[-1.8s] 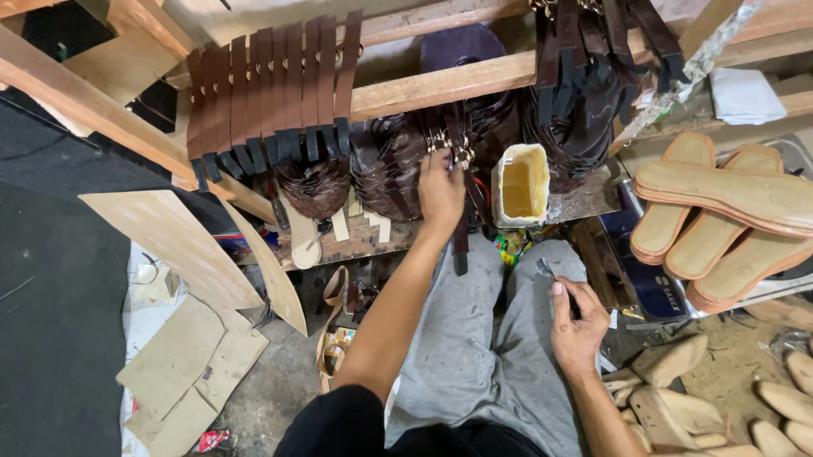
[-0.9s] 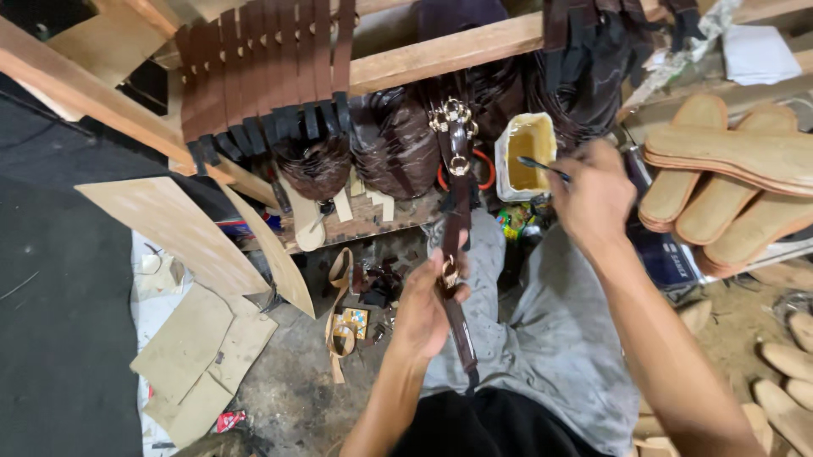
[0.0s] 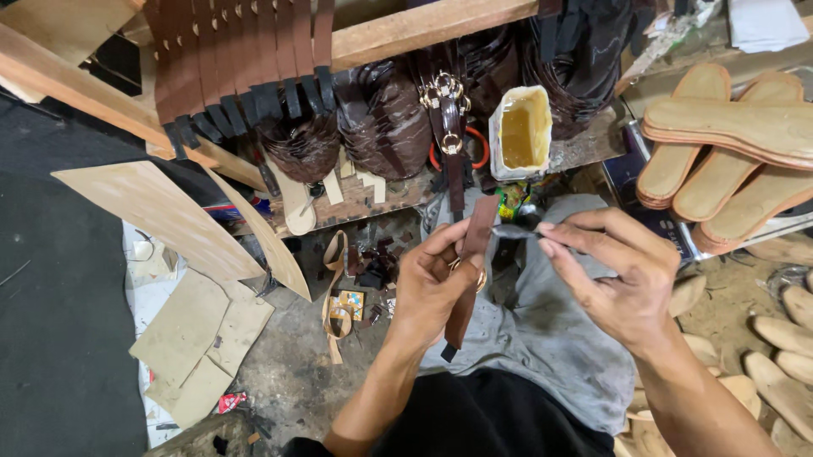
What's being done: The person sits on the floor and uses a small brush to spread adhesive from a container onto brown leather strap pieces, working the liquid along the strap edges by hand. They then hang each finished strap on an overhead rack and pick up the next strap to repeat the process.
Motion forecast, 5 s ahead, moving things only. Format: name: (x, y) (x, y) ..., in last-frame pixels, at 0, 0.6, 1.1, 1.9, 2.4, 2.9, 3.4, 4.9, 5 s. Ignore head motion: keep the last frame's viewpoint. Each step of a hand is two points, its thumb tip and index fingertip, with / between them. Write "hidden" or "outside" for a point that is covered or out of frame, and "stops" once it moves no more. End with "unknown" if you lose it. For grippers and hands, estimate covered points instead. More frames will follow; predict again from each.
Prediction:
small dark glue brush: (531, 234) (530, 196) (533, 200) (531, 232) (560, 219) (528, 218) (517, 222) (526, 205) (509, 215)
brown leather strap with gold ring: (469, 269) (470, 268) (458, 278) (428, 218) (425, 222) (409, 223) (405, 225) (414, 220) (416, 219)
left hand: (480, 263)/(479, 222) (479, 263)/(479, 220) (471, 262)/(479, 214) (407, 200)/(395, 178) (480, 233)/(476, 222) (436, 212)/(442, 207) (436, 213)/(438, 210) (437, 208)/(436, 208) (442, 207)/(439, 207)
right hand: (549, 242)/(554, 226) (538, 211)/(547, 203) (542, 211)/(549, 201) (498, 263)/(501, 247) (515, 232)/(518, 231) (533, 229)/(537, 196) (522, 223)/(524, 196) (541, 215)/(543, 197) (523, 226)/(524, 207)

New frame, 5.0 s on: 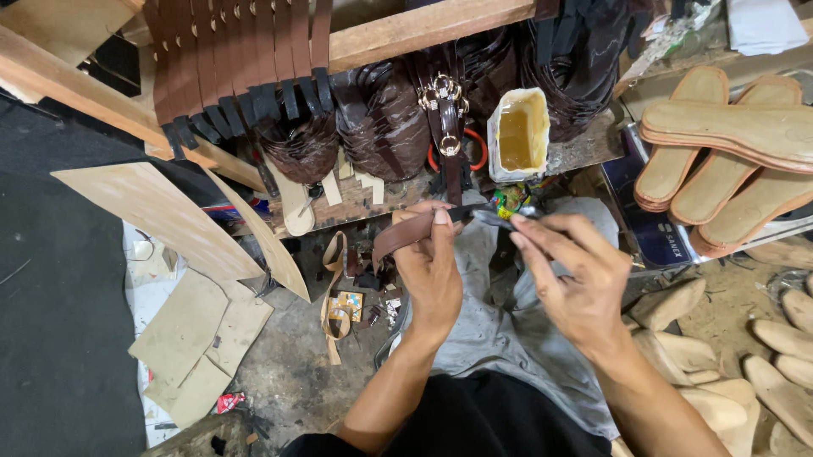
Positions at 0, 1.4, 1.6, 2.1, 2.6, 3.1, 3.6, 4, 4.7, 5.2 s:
small dark glue brush: (508, 225) (523, 202) (507, 212) (551, 206) (570, 212) (566, 218) (564, 222) (579, 212) (531, 221) (536, 197)
brown leather strap with gold ring: (414, 228) (397, 231) (410, 231) (376, 135) outside outside (343, 21) stops
brown leather strap with gold ring: hidden hidden hidden hidden hidden hidden (446, 155) (445, 128) (466, 249) (470, 253)
left hand: (441, 216)/(438, 216) (426, 217)/(425, 221) (429, 217)/(427, 222) (416, 167)/(399, 139) (354, 22)/(339, 21) (346, 16)/outside (449, 132)/(438, 138) (446, 143)/(427, 127) (484, 248)/(488, 240) (487, 258)/(489, 251)
right hand: (522, 236)/(523, 217) (524, 218)/(526, 206) (514, 220)/(518, 204) (551, 211)/(555, 199) (571, 221)/(574, 209) (567, 226)/(569, 214) (565, 232)/(568, 220) (578, 231)/(583, 213) (544, 230)/(551, 214) (542, 211)/(552, 207)

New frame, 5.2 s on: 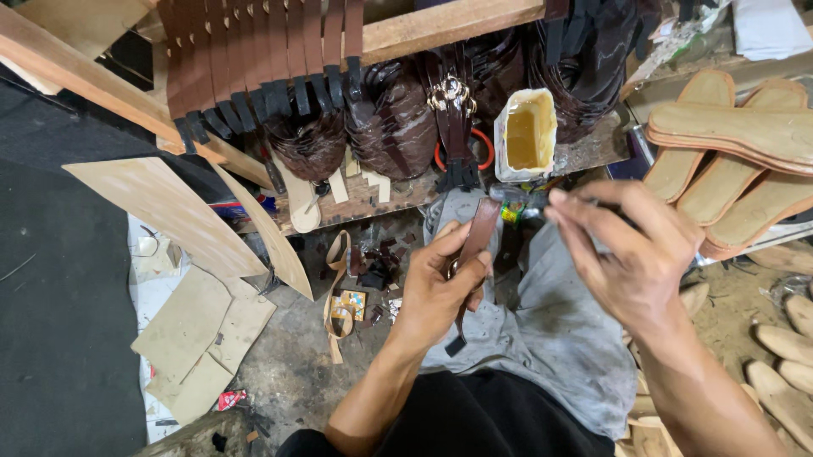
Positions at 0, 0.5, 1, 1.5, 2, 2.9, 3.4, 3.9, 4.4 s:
small dark glue brush: (540, 198) (547, 196) (542, 185) (535, 178) (518, 248) (524, 139) (545, 204) (490, 217) (536, 206)
brown leather strap with gold ring: (473, 254) (466, 251) (467, 252) (470, 249) (424, 206) (406, 251) (407, 222) stops
left hand: (489, 259)/(492, 252) (475, 255)/(484, 225) (480, 257)/(485, 226) (482, 257)/(481, 211) (410, 182)/(406, 148) (432, 249)/(426, 234) (435, 218)/(433, 211) (440, 217)/(436, 208) (437, 209)/(436, 202)
right hand: (545, 213)/(556, 208) (556, 200)/(566, 199) (544, 201)/(554, 198) (543, 196)/(556, 194) (496, 269)/(503, 239) (537, 144)/(539, 144) (550, 210)/(555, 195) (509, 233)/(513, 220) (541, 217)/(547, 203)

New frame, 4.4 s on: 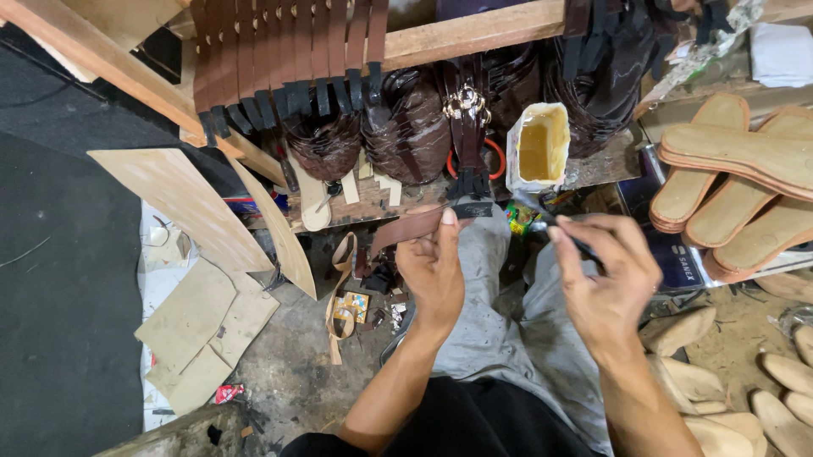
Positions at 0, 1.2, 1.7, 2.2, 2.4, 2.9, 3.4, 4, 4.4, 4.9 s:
small dark glue brush: (549, 218) (519, 222) (513, 239) (566, 228) (583, 225) (587, 240) (587, 248) (596, 255) (572, 243) (579, 173)
brown leather strap with gold ring: (422, 223) (422, 228) (428, 227) hidden outside outside outside (401, 27) stops
brown leather strap with gold ring: hidden hidden hidden hidden hidden hidden hidden (457, 118) (445, 114) (434, 247)
left hand: (450, 216)/(449, 209) (447, 222)/(447, 217) (451, 222)/(448, 218) (441, 84)/(434, 77) (429, 26)/(426, 24) (433, 15)/outside (401, 9)/(399, 0) (471, 146)/(457, 129) (452, 145)/(442, 138) (459, 271)/(450, 235)
right hand: (553, 230)/(560, 215) (528, 237)/(535, 225) (532, 248)/(540, 238) (574, 244)/(583, 234) (594, 246)/(604, 235) (596, 257)/(605, 246) (596, 263)/(606, 253) (603, 271)/(613, 260) (582, 261)/(590, 249) (585, 186)/(594, 177)

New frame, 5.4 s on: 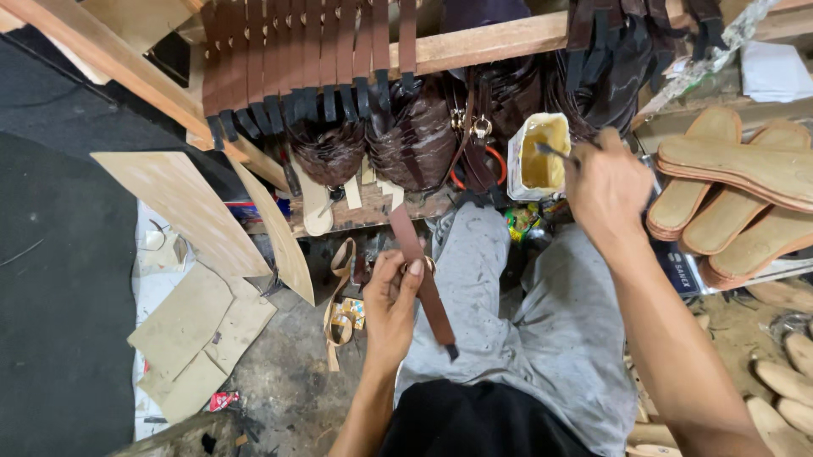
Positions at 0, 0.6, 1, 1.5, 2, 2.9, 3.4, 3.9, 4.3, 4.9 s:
small dark glue brush: (559, 155) (523, 255) (541, 226) (538, 236) (540, 227) (565, 230) (507, 238) (508, 228) (497, 243) (511, 227)
brown leather strap with gold ring: (420, 273) (472, 299) (466, 300) (457, 300) (460, 295) (436, 262) (416, 260) (415, 248) stops
left hand: (419, 265)/(422, 251) (482, 284)/(485, 243) (476, 291)/(481, 248) (467, 285)/(480, 240) (467, 284)/(473, 231) (463, 251)/(477, 229) (434, 242)/(450, 220) (417, 239)/(439, 221) stops
right hand: (573, 173)/(578, 174) (549, 267)/(555, 250) (553, 244)/(562, 232) (549, 251)/(557, 238) (547, 234)/(553, 222) (531, 246)/(531, 226) (519, 254)/(519, 230) (523, 244)/(521, 224) (515, 258)/(516, 241) (527, 238)/(525, 219)

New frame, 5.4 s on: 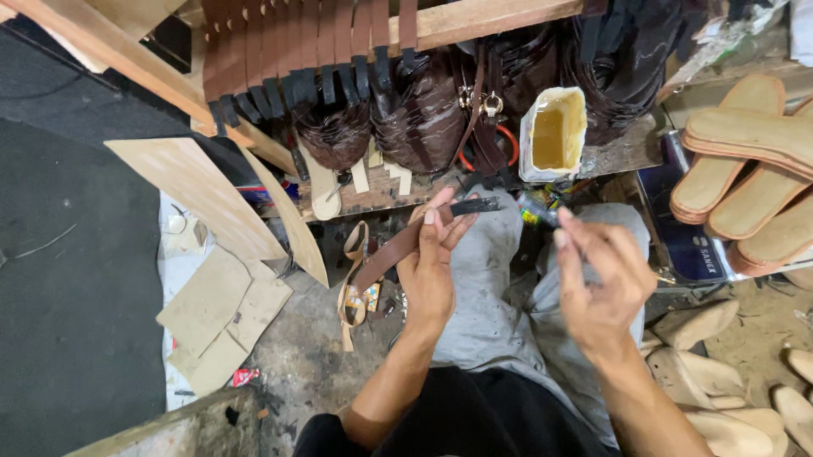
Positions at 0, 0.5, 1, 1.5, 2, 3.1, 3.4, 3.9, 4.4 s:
small dark glue brush: (549, 217) (514, 225) (599, 211) (641, 227) (634, 223) (623, 226) (597, 156) (572, 127) (553, 235)
brown leather strap with gold ring: (409, 240) (425, 235) (438, 100) outside outside outside stops
brown leather strap with gold ring: (476, 99) (476, 99) (476, 99) (476, 99) (476, 99) (490, 86) (482, 230) (458, 258) (486, 275)
left hand: (426, 219)/(445, 197) (438, 218)/(457, 205) (448, 149)/(454, 112) (433, 2)/outside outside (484, 110)/(482, 94) (483, 222)/(483, 206) (461, 254)/(459, 232) (501, 263)/(505, 223)
right hand: (558, 234)/(561, 213) (540, 239)/(539, 219) (607, 228)/(609, 215) (649, 248)/(651, 233) (641, 245)/(645, 229) (635, 247)/(650, 233) (610, 172)/(619, 161) (591, 129)/(596, 132) (578, 252)/(586, 234)

